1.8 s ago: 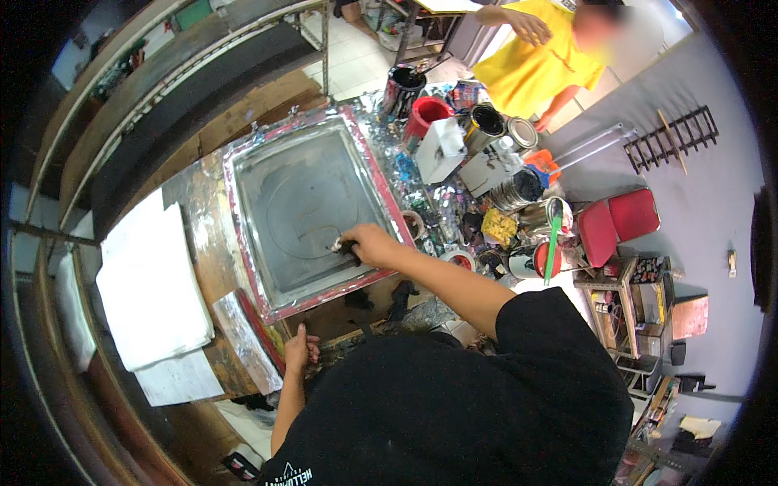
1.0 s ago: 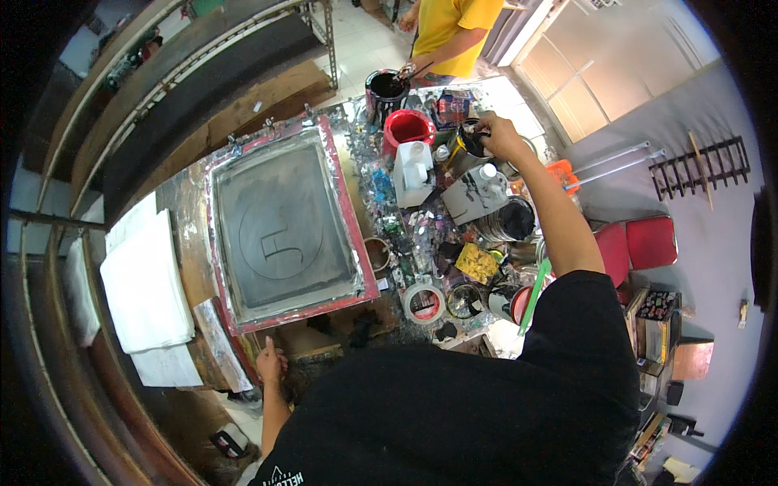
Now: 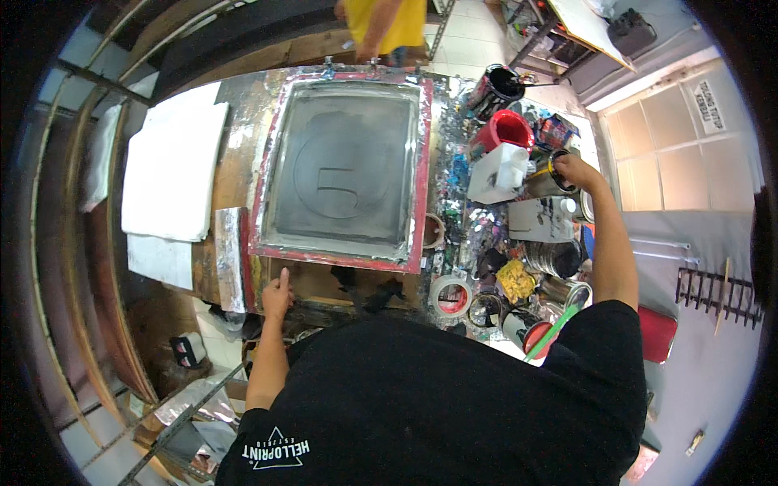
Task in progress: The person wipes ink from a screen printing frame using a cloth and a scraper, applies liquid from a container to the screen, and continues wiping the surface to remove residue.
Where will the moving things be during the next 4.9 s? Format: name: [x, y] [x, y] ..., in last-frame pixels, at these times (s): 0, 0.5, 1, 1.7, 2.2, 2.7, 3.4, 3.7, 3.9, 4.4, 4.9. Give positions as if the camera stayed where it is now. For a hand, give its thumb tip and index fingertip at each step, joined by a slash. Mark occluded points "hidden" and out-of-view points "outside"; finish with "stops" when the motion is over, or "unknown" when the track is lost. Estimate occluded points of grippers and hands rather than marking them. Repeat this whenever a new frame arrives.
dark ink-stained cloth: [559, 166] [572, 166] [564, 163] [560, 163] [561, 164] [576, 158] [390, 201] [387, 214] [387, 227] [397, 123] [399, 130]
left hand: [285, 269]/[290, 288] [282, 267]/[289, 287] [284, 269]/[290, 287] [282, 269]/[291, 287] [277, 270]/[291, 288] [281, 270]/[293, 286] [289, 269]/[299, 282] [275, 266]/[290, 280] [271, 266]/[290, 281] [265, 264]/[288, 278] [251, 275]/[284, 285]
right hand: [556, 170]/[557, 175] [568, 164]/[571, 162] [567, 178]/[561, 164] [566, 173]/[564, 162] [566, 172]/[568, 170] [570, 155]/[578, 151] [392, 204]/[399, 187] [392, 232]/[384, 207] [398, 242]/[384, 224] [410, 129]/[404, 121] [409, 134]/[408, 132]

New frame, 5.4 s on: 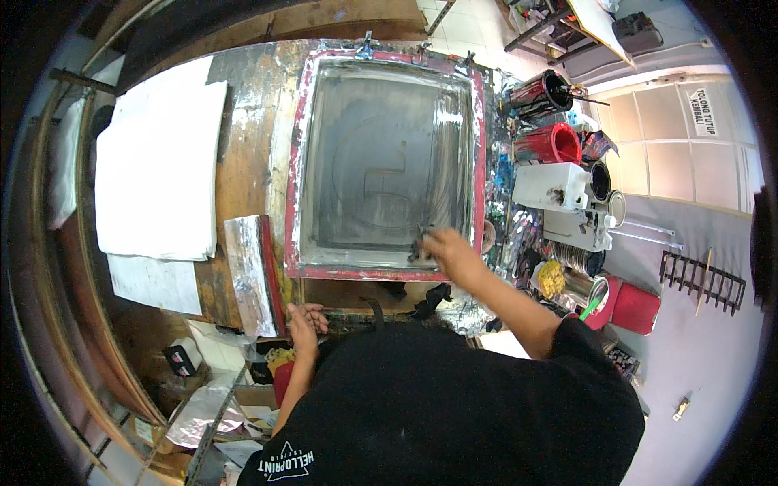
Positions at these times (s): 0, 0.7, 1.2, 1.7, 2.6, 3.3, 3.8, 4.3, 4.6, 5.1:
dark ink-stained cloth: [422, 244] [414, 133] [389, 170] [360, 194] [333, 84] [359, 75] [331, 161] [337, 226] [331, 129] [381, 92]
left hand: [289, 305]/[320, 310] [297, 307]/[320, 325] [299, 306]/[321, 325] [301, 305]/[324, 325] stops
right hand: [439, 242]/[427, 232] [429, 143]/[421, 140] [405, 169]/[395, 163] [374, 188]/[365, 183] [349, 89]/[342, 78] [364, 79]/[355, 72] [342, 160]/[330, 157] [352, 220]/[337, 216] [345, 128]/[334, 127] [381, 95]/[380, 85]

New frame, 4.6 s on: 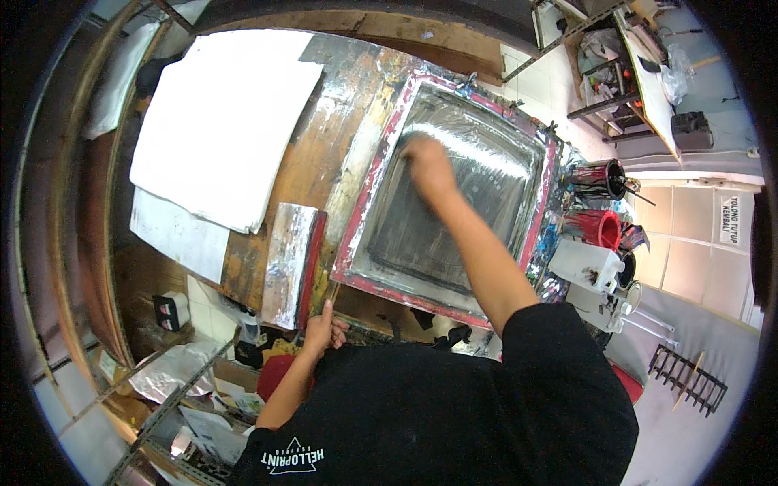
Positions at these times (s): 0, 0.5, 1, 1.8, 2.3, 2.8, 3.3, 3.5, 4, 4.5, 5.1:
red-edged screen printing frame: [447, 196] [447, 196] [447, 196] [447, 196] [447, 196] [447, 196] [450, 194] [447, 195] [467, 198] [476, 194] [478, 199]
dark ink-stained cloth: [407, 152] [461, 130] [472, 190] [408, 266] [477, 279] [461, 173] [452, 203] [425, 253] [541, 366] hidden hidden
left hand: [328, 301]/[344, 329] [328, 302]/[345, 330] [329, 301]/[346, 330] [327, 296]/[344, 323] [326, 298]/[343, 324] [318, 297]/[340, 324] [322, 244]/[339, 239] [317, 248]/[338, 245] [334, 251]/[331, 225] [350, 248]/[332, 209] [345, 258]/[315, 213]
right hand: [420, 154]/[410, 151] [460, 134]/[462, 124] [483, 195]/[473, 189] [414, 276]/[407, 263] [490, 286]/[485, 275] [469, 181]/[460, 174] [453, 211]/[448, 202] [438, 266]/[426, 254] [541, 383]/[550, 361] unknown

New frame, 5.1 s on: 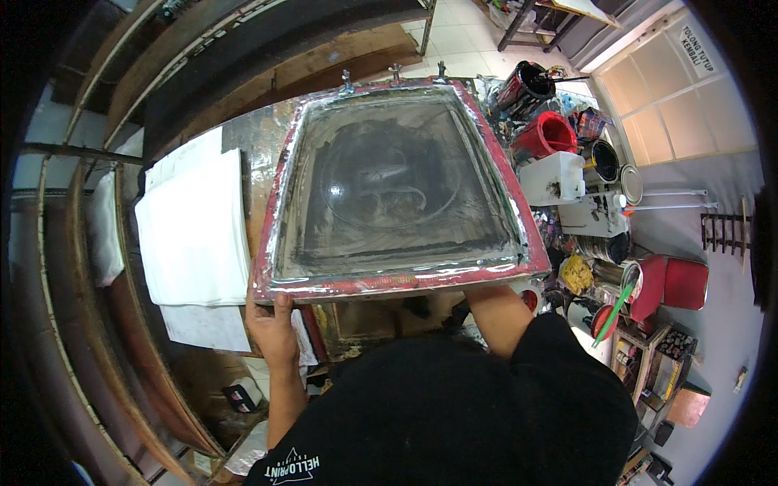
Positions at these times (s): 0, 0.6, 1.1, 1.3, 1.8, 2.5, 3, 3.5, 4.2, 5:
left hand: [282, 291]/[258, 268] [288, 296]/[262, 271] [291, 296]/[264, 268] [290, 299]/[263, 271] [297, 295]/[263, 265] [298, 300]/[269, 270] [292, 301]/[263, 272] [296, 302]/[267, 274] [293, 303]/[262, 275] [278, 291]/[258, 265]

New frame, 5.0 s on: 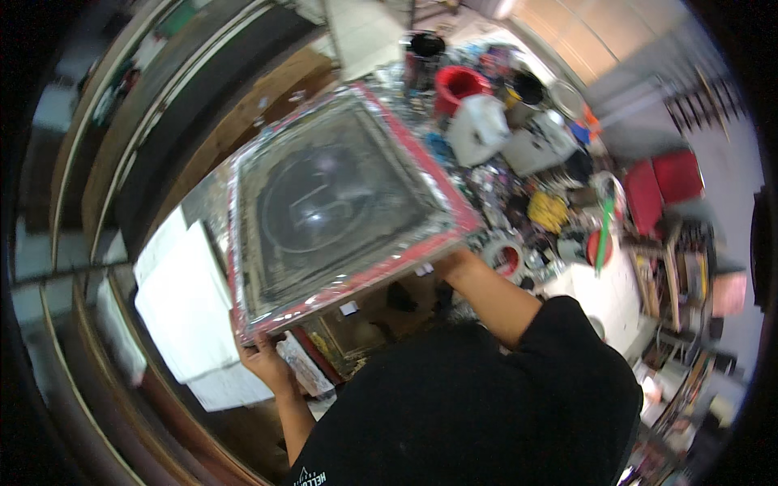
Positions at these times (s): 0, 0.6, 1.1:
dark ink-stained cloth: hidden [499, 246] [557, 204]
left hand: [257, 329]/[238, 313] [239, 325]/[256, 306] [262, 325]/[272, 311]

